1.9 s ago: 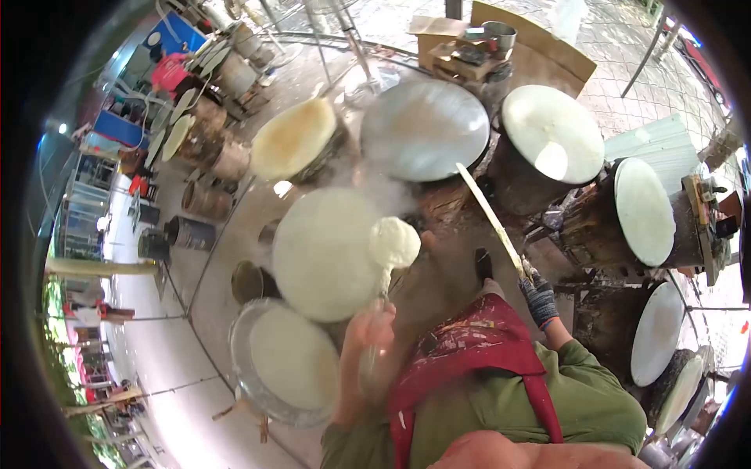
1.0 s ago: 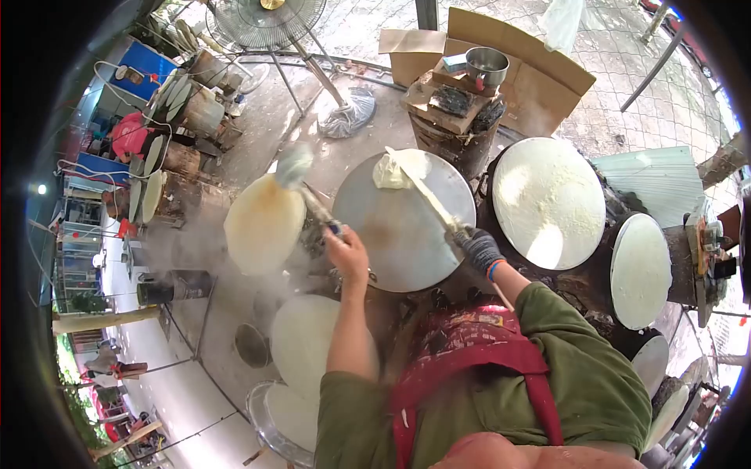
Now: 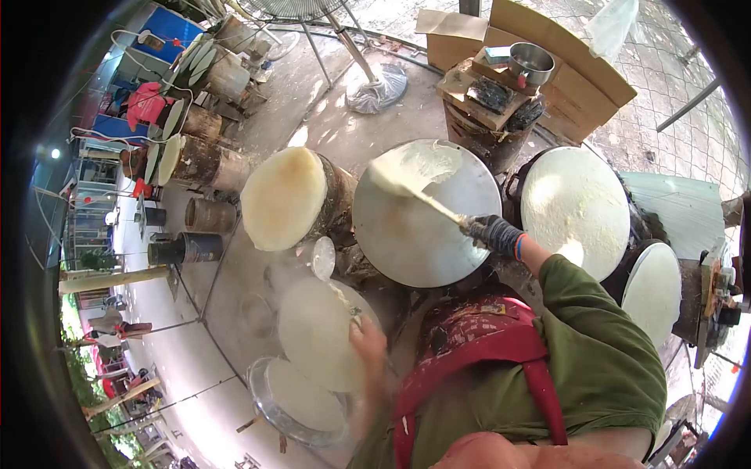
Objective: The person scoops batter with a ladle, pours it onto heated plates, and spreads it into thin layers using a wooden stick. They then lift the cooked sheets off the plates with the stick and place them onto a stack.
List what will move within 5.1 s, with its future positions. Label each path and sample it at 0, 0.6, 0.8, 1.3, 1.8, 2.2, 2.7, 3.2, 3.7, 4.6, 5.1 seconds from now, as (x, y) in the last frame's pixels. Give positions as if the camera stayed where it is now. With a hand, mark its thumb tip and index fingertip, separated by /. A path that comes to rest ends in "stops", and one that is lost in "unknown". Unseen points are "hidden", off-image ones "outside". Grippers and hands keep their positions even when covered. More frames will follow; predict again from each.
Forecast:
metal ladle: (327, 281) (338, 291) (343, 292) (345, 304) (355, 247) (402, 295) (307, 314) (323, 349) (361, 337) (385, 325) (408, 304)
long flat wooden stick: (440, 208) (446, 171) (434, 215) (439, 195) (432, 181) (461, 252) (402, 279) (443, 273) (481, 227) (461, 169) (498, 237)
left hand: (362, 316)/(365, 323) (378, 323)/(384, 329) (383, 322)/(390, 329) (382, 334)/(382, 338) (379, 287)/(373, 293) (417, 344)/(410, 346) (345, 355)/(348, 356) (359, 380)/(363, 384) (399, 370)/(403, 374) (424, 364)/(426, 367) (437, 342)/(441, 344)
right hand: (470, 223)/(468, 227) (477, 190)/(481, 194) (477, 212)/(483, 215) (474, 189)/(478, 191) (470, 184)/(473, 187) (511, 247)/(511, 247) (411, 294)/(415, 290) (460, 295)/(466, 291) (503, 260)/(506, 257) (484, 179)/(488, 172) (518, 259)/(513, 263)

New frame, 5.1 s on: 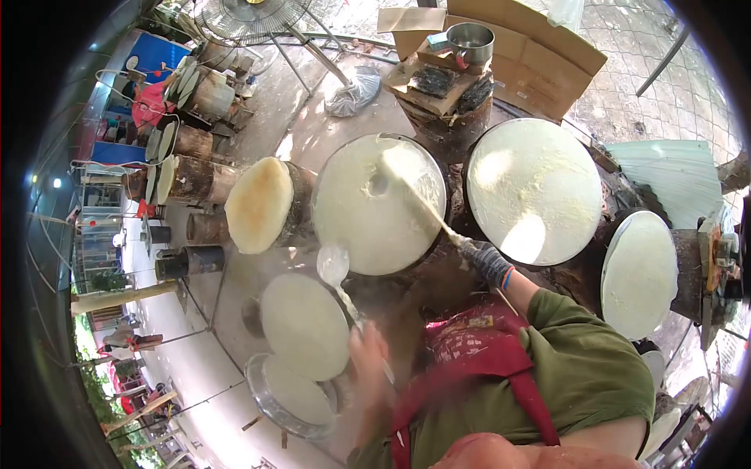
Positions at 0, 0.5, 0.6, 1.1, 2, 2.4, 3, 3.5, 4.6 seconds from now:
metal ladle: (338, 287) (329, 230) (334, 201) (351, 237) (566, 345) (640, 443) (653, 414) (679, 365) (658, 381)
long flat wooden stick: (439, 219) (434, 194) (433, 212) (424, 236) (599, 379) (587, 451) (603, 431) (619, 420) (624, 413)
left hand: (368, 323)/(375, 325) (353, 263)/(360, 268) (351, 229)/(357, 237) (367, 253)/(372, 258) (523, 367)/(522, 375) (629, 443)/(621, 446) (637, 419)/(642, 409) (656, 375)/(654, 374) (632, 402)/(630, 402)
right hand: (461, 239)/(460, 245) (460, 220)/(460, 222) (459, 229)/(458, 227) (433, 269)/(432, 276) (568, 404)/(573, 401) (561, 457)/(565, 457) (590, 433)/(590, 432) (602, 433)/(601, 429) (611, 432)/(609, 430)

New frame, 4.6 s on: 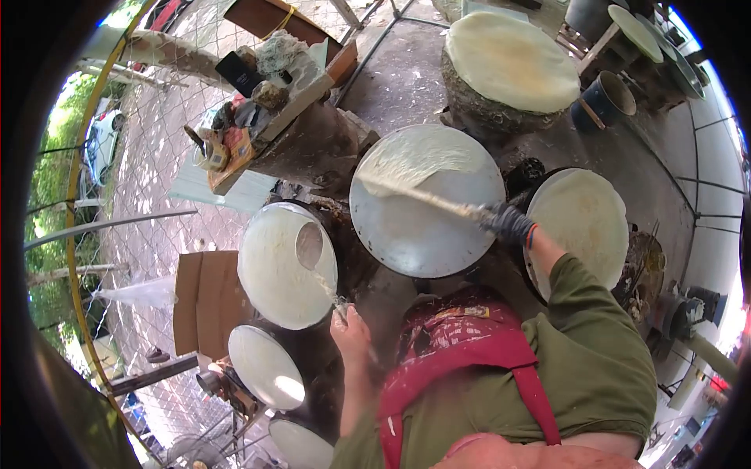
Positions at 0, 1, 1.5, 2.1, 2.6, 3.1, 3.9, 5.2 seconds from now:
metal ladle: (316, 273) (326, 259) (362, 256) (297, 294) (290, 348) (311, 345) (352, 335) (349, 336)
long flat wooden stick: (444, 204) (429, 204) (437, 222) (375, 265) (410, 281) (457, 269) (493, 234) (500, 235)
left hand: (352, 308)/(354, 308) (353, 294)/(351, 299) (374, 307)/(366, 309) (328, 353)/(325, 346) (317, 378)/(320, 375) (341, 378)/(345, 376) (382, 371)/(384, 369) (378, 368)/(383, 369)
right hand: (479, 216)/(480, 215) (478, 203)/(474, 197) (482, 225)/(481, 218) (386, 284)/(387, 282) (422, 290)/(428, 290) (465, 289)/(473, 285) (499, 248)/(505, 243) (507, 270)/(505, 267)

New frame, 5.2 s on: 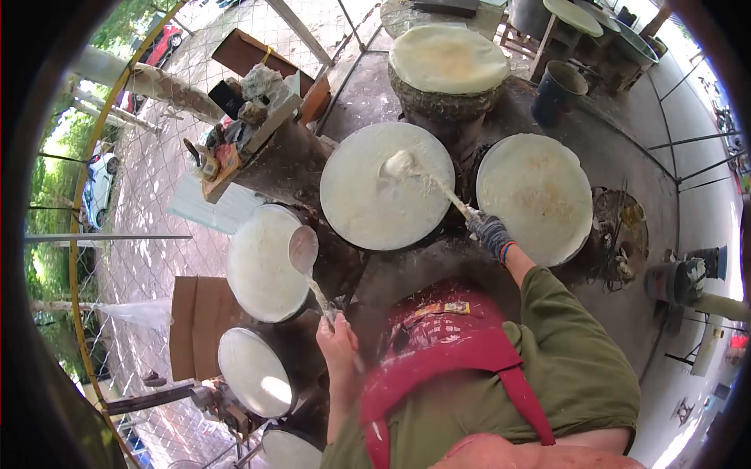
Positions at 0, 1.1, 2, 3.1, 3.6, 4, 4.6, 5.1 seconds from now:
metal ladle: (310, 279) (388, 202) (344, 233) (274, 422) (268, 402) (299, 329) (444, 263) (428, 273)
long flat wooden stick: (449, 195) (448, 227) (423, 262) (230, 229) (185, 232) (450, 108) (585, 153) (558, 132)
thin round pale pancake sheet: (269, 263) (269, 263) (269, 263) (269, 267) (244, 273) (431, 196) (541, 198) (538, 197)
left hand: (339, 314)/(345, 315) (398, 226)/(404, 229) (333, 282)/(347, 284) (299, 443)/(296, 433) (282, 420)/(288, 414) (301, 365)/(312, 363) (440, 314)/(453, 309) (431, 325)/(444, 320)
right hand: (463, 225)/(462, 225) (458, 258)/(457, 258) (460, 279)/(460, 269) (257, 229)/(254, 214) (228, 237)/(225, 224) (471, 168)/(475, 142) (587, 194)/(594, 182) (580, 165)/(581, 142)

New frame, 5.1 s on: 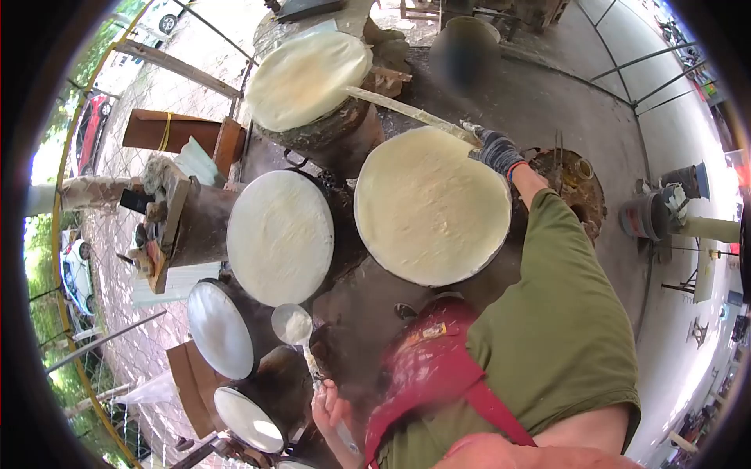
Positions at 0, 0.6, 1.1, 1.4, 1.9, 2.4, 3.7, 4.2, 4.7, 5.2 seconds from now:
metal ladle: (304, 346) (283, 394) (327, 431) (354, 454) outside outside outside outside (489, 373) (465, 184)
long flat wooden stick: (434, 122) outside (267, 133) (264, 137) outside outside outside (458, 440) (550, 250) (507, 188)
thin round pale pancake sheet: (432, 206) (366, 67) (300, 76) (308, 77) stops
left hand: (318, 392)/(328, 385) (306, 420)/(311, 413) (347, 438)/(345, 430) (386, 466)/(383, 462) outside outside/(530, 467) outside outside (491, 405)/(509, 400) (481, 196)/(479, 206)
right hand: (474, 153)/(469, 122) (310, 0)/outside (289, 103)/(280, 103) (278, 138)/(263, 127) outside outside (540, 465)/outside (514, 415)/(500, 415) (578, 294)/(575, 277) (535, 230)/(536, 218)

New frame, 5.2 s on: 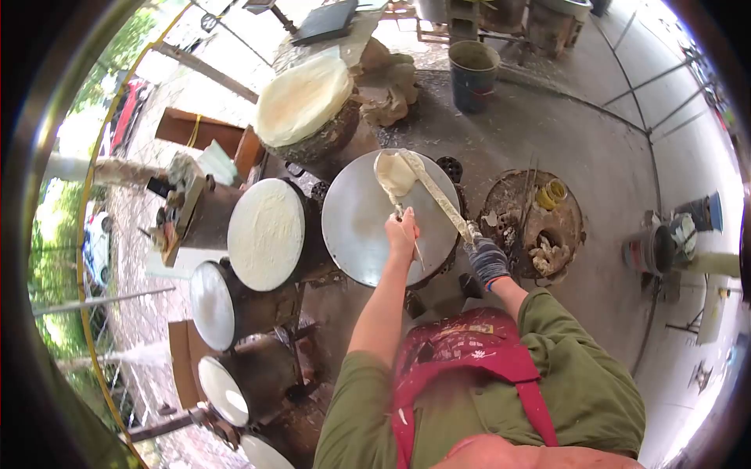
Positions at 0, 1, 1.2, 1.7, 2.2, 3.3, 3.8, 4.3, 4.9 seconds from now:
metal ladle: (394, 197) (279, 259) (277, 271) (288, 281) (295, 283) (328, 264) (280, 304) (271, 361) (310, 349)
long flat wooden stick: (444, 203) (396, 214) (417, 186) (390, 213) (399, 211) (394, 223) (368, 278) (407, 275) (430, 271)
left hand: (408, 208)/(410, 218) (304, 292)/(307, 291) (309, 302)/(311, 301) (321, 308)/(327, 309) (328, 310)/(331, 313) (341, 308)/(336, 312) (318, 348)/(317, 345) (303, 387)/(304, 385) (349, 376)/(351, 375)
right hand: (470, 244)/(475, 233) (427, 242)/(428, 235) (436, 217)/(437, 219) (428, 224)/(430, 223) (434, 208)/(433, 206) (435, 217)/(435, 212) (381, 293)/(377, 295) (401, 291)/(399, 298) (451, 287)/(456, 283)

